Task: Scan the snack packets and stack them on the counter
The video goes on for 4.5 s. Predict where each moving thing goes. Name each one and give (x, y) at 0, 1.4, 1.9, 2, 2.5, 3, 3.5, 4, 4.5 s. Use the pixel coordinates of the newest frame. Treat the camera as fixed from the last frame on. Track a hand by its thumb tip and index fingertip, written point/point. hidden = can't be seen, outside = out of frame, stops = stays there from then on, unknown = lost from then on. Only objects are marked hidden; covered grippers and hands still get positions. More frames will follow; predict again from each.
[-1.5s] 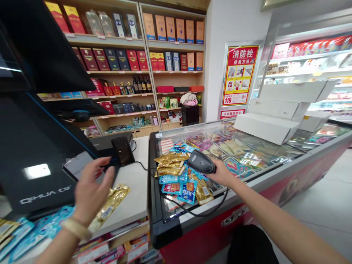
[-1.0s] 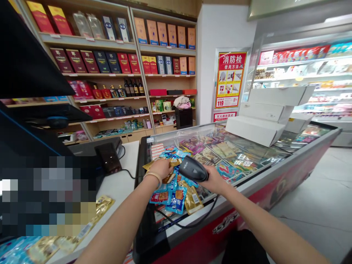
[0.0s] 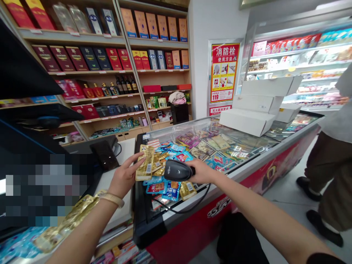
gold snack packet: (145, 163) hidden outside hidden hidden hidden hidden hidden hidden
gold snack packet: hidden (154, 169) (154, 169) (154, 169) (154, 169) (154, 161) (152, 164) (155, 152) (154, 152)

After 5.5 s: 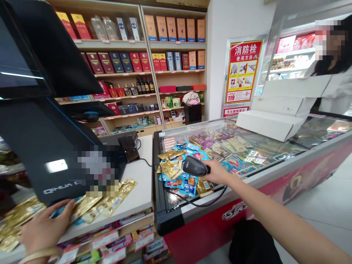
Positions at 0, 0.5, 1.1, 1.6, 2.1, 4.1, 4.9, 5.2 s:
gold snack packet: (171, 169) (171, 169) (171, 169) (169, 165) (176, 161) hidden hidden hidden

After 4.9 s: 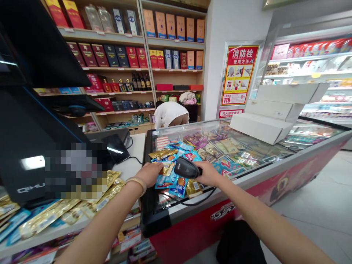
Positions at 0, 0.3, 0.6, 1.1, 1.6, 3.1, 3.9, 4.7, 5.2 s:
gold snack packet: (167, 169) (167, 165) (164, 164) (161, 160) (159, 161) hidden hidden hidden hidden
blue snack packet: hidden hidden hidden hidden hidden (161, 169) (165, 166) (161, 153) (158, 154)
left hand: (155, 174)/(162, 173) (157, 168)/(161, 170) (158, 165)/(163, 163) (156, 163)/(163, 160) (154, 163)/(162, 160) (122, 177)/(124, 165) (158, 171)/(162, 167) (151, 150)/(156, 149) (152, 156)/(151, 154)

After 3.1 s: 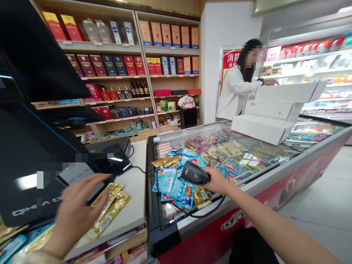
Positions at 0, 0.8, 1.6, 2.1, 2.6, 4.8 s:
black handheld barcode scanner: (195, 175) (194, 175) (195, 172) (193, 174) (191, 173) (201, 170)
blue snack packet: (167, 179) (171, 175) (166, 162) (163, 163) (167, 163) hidden
left hand: (126, 191)/(128, 177) (164, 180)/(167, 176) (156, 159)/(160, 157) (158, 165)/(156, 162) (163, 165)/(157, 157) (121, 179)/(122, 173)

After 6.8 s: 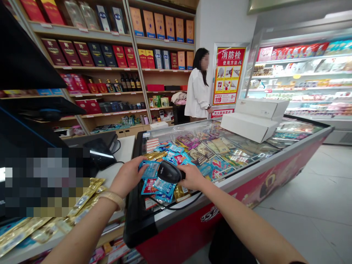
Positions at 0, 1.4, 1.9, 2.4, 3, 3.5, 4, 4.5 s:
black handheld barcode scanner: (171, 173) (184, 167) (181, 166) (182, 168) (180, 170) (177, 173) (173, 173) (173, 172)
blue snack packet: (150, 170) outside hidden hidden hidden hidden hidden hidden
blue snack packet: (163, 188) (163, 188) (163, 188) (164, 184) (165, 181) (146, 162) (145, 166) (144, 166)
left hand: (148, 165)/(149, 162) outside unknown
right hand: (177, 182)/(174, 176) (183, 176)/(185, 174) (182, 174)/(182, 172) (182, 176)/(182, 172) (182, 178)/(181, 173) (181, 181)/(177, 173) stops

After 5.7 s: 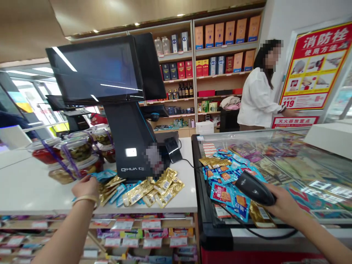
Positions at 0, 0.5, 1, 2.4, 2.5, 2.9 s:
blue and red snack packet: (222, 194) (222, 194) (222, 194) (221, 177) (222, 177) (225, 179)
right hand: (259, 197)/(254, 192) (257, 195)/(257, 192) (260, 196)/(257, 190) (268, 204)/(257, 191) (267, 204)/(256, 191) (264, 202)/(255, 191)

